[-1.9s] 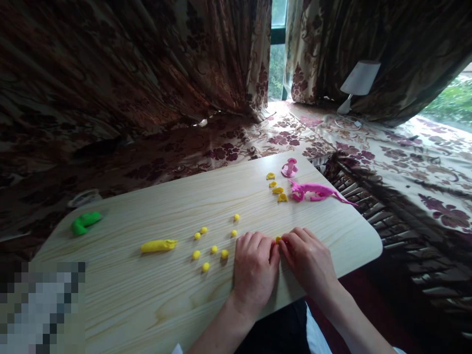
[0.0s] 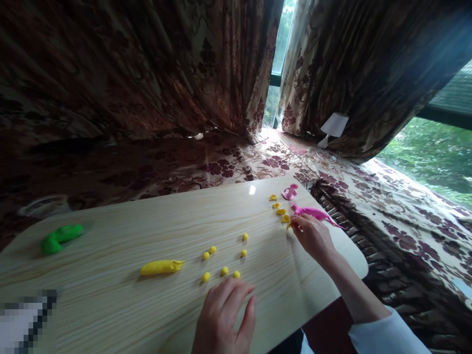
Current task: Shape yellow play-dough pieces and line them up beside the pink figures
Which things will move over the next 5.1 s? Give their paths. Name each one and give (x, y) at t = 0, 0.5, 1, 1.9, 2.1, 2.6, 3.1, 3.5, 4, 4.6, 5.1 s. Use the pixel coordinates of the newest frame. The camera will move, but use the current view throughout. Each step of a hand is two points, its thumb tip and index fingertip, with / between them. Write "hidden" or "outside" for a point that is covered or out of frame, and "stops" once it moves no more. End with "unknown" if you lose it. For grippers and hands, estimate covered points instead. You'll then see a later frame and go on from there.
round yellow dough piece: (206, 277) (206, 277) (206, 277) (206, 277) (206, 277) (207, 295) (193, 325) (192, 327) (192, 329) (188, 325) (196, 343)
left hand: (250, 297)/(257, 292) (242, 302)/(251, 298) (245, 306)/(252, 301) (189, 310)/(195, 300) (178, 304)/(187, 293) (200, 307)/(209, 287) outside/(186, 334) outside outside outside outside
right hand: (296, 224)/(292, 225) (295, 226)/(290, 222) (293, 226)/(295, 230) (279, 261)/(275, 258) (243, 280)/(236, 281) (218, 291)/(202, 277) (194, 329)/(212, 353) (178, 333)/(211, 350) (174, 339)/(209, 347) (169, 335)/(204, 353) (189, 343)/outside

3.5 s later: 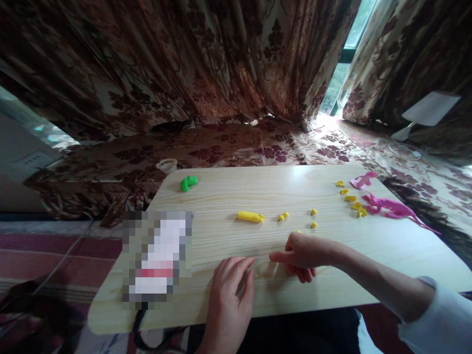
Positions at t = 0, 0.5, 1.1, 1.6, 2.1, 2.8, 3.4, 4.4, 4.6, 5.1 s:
round yellow dough piece: (274, 260) (273, 261) (273, 257) (292, 264) (299, 257) (298, 259) (294, 256) (260, 259) (254, 260) (250, 253)
left hand: (251, 274)/(256, 261) (247, 277)/(254, 268) (247, 274)/(251, 261) (304, 264)/(310, 279) (312, 261)/(319, 253) (310, 257)/(313, 252) (298, 255)/(299, 261) (249, 260)/(253, 263) (244, 262)/(245, 270) (237, 256)/(237, 254)
right hand: (272, 256)/(298, 276) (270, 259)/(296, 273) (270, 253)/(297, 274) (304, 254)/(316, 281) (311, 254)/(309, 260) (308, 249)/(308, 261) (304, 255)/(301, 263) (253, 261)/(253, 268) (245, 258)/(244, 262) (241, 255)/(241, 252)

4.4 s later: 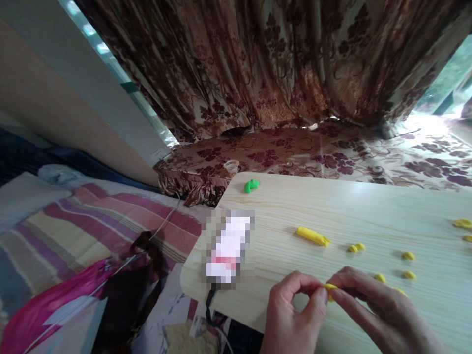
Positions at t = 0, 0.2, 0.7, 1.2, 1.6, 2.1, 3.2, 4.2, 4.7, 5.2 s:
round yellow dough piece: (330, 290) (320, 286) (312, 273) (312, 274) (312, 273) (316, 277) (351, 295) (361, 304) (352, 298) (356, 303)
left hand: (323, 289)/(325, 294) (315, 288)/(315, 297) (306, 278)/(306, 274) (308, 282)/(309, 288) (308, 279)/(308, 284) (318, 280)/(318, 292) (355, 298)/(349, 300) (370, 309)/(360, 308) (360, 302)/(357, 305) (360, 307)/(351, 302)
right hand: (333, 295)/(329, 302) (321, 287)/(316, 289) (313, 279)/(312, 276) (318, 272)/(309, 270) (316, 276)/(317, 279) (322, 276)/(322, 287) (367, 298)/(365, 312) (375, 308)/(371, 322) (366, 301)/(364, 318) (362, 305)/(363, 316)

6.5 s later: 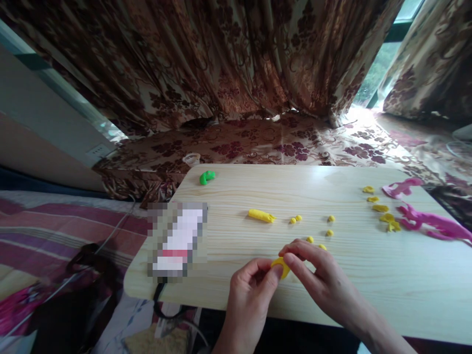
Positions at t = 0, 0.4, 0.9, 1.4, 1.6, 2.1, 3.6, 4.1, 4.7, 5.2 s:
round yellow dough piece: (280, 266) (278, 261) (280, 260) (280, 264) (279, 265) (279, 263) (277, 256) (283, 256) (262, 224) (259, 237)
yellow dough log: (260, 215) (260, 215) (260, 215) (260, 215) (260, 215) (260, 215) (276, 240) (282, 236) (261, 203) (261, 203)
small yellow dough bit: hidden hidden hidden hidden hidden hidden hidden hidden (326, 235) (305, 252)
left hand: (284, 268)/(284, 270) (286, 266)/(286, 264) (287, 268)/(290, 270) (287, 268)/(288, 263) (285, 267)/(292, 269) (282, 266)/(289, 273) (278, 256)/(276, 229) (286, 254)/(282, 229) (263, 225)/(266, 216) (258, 241)/(261, 237)
right hand: (287, 257)/(285, 272) (287, 263)/(287, 273) (288, 260)/(287, 270) (290, 263)/(289, 275) (292, 265)/(290, 279) (289, 263)/(290, 279) (297, 250)/(281, 243) (303, 232)/(299, 230) (331, 233)/(321, 231) (306, 253)/(301, 253)

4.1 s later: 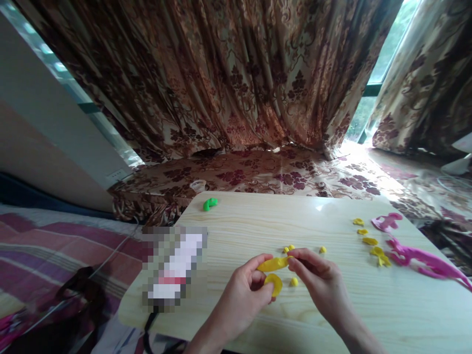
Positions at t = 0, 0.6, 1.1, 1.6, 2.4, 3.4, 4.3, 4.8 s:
round yellow dough piece: (274, 285) (257, 252) (254, 265) stops
yellow dough log: (274, 265) (256, 232) (256, 232) (265, 201) (218, 218) stops
small yellow dough bit: hidden (311, 265) (293, 282) (304, 278) (291, 288) hidden (235, 303) (253, 301)
left hand: (275, 282)/(274, 258) (257, 253)/(261, 244) (252, 270)/(255, 265) (270, 204)/(269, 198) (281, 259)/(310, 259) (263, 255)/(291, 245) (235, 238)/(237, 235) (229, 238)/(233, 235)
right hand: (290, 261)/(288, 259) (316, 263)/(309, 261) (294, 283)/(291, 283) (306, 279)/(301, 281) (300, 298)/(289, 292) (273, 345)/(256, 304) (275, 307)/(262, 298) (229, 319)/(228, 324)

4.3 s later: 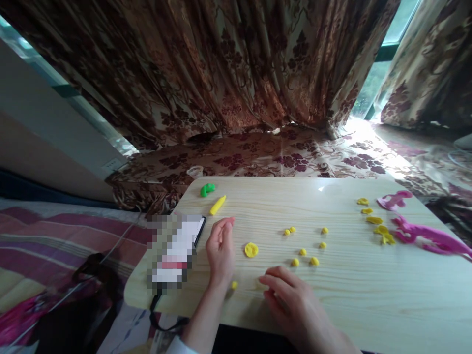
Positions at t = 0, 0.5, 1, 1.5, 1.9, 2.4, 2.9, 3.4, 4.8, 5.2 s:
round yellow dough piece: (251, 250) (251, 250) (251, 250) (251, 250) (257, 255) (266, 262) (288, 273) (291, 272) (295, 279) (294, 277)
yellow dough log: (218, 205) (218, 205) (218, 205) (244, 208) (285, 241) stops
small yellow dough bit: (234, 285) (252, 283) (271, 282) (278, 283) (299, 285) (289, 277) hidden hidden hidden hidden
left hand: (232, 223)/(234, 220) (226, 224)/(231, 220) (241, 232)/(244, 223) (241, 214)/(243, 207) (273, 244)/(283, 233) (262, 257)/(265, 251) (290, 270)/(292, 263) (291, 266)/(293, 260) (297, 280)/(301, 279) (302, 282)/(301, 272)
right hand: (274, 287)/(260, 280) (229, 298)/(229, 303) (276, 281)/(271, 283) (283, 288)/(277, 288) (304, 291)/(298, 292) (294, 284)/(290, 276) (299, 280)/(292, 275) (306, 289)/(294, 275) (308, 283)/(303, 283) (313, 284)/(305, 276)

